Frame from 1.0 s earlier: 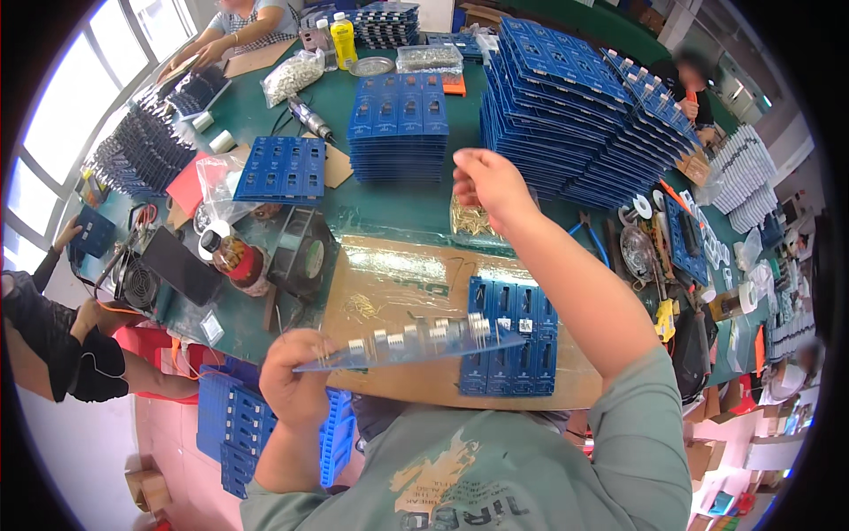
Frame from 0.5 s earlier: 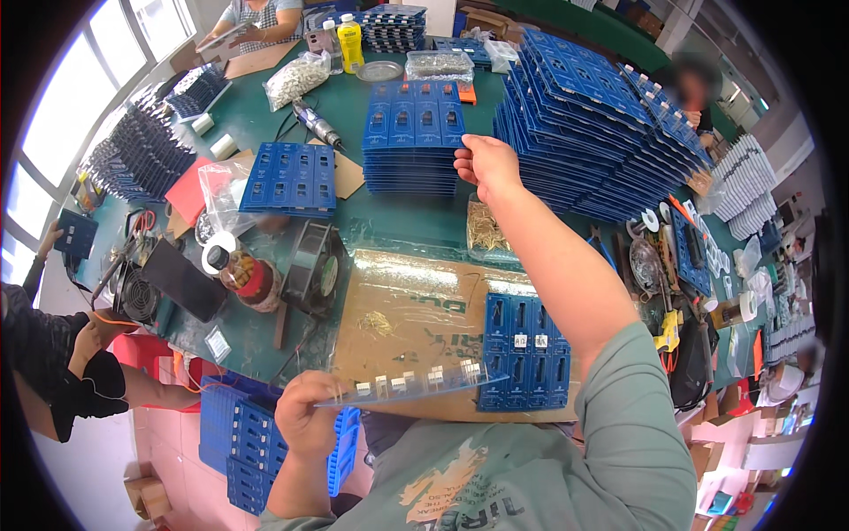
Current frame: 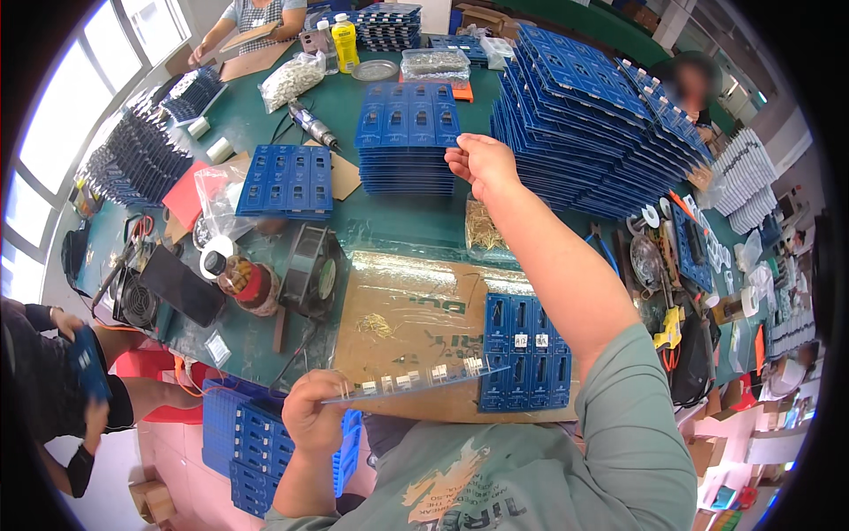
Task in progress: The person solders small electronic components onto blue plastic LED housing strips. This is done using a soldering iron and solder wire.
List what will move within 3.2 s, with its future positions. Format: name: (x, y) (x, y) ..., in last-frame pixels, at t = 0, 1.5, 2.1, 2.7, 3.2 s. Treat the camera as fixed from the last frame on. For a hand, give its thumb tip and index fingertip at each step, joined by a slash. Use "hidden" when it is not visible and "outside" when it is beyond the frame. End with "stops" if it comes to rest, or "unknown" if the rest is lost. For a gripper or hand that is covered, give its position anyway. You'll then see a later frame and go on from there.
blue panel with white connectors: (415, 382) (422, 321) (412, 107) (413, 113) (417, 116)
left hand: (353, 396)/(339, 394) (346, 368)/(344, 374) (389, 357)/(383, 351) (388, 356)/(384, 350) (382, 355)/(380, 346)
right hand: (461, 138)/(456, 139) (525, 322)/(501, 314) (468, 127)/(464, 122) (469, 131)/(463, 128) (472, 148)/(465, 144)

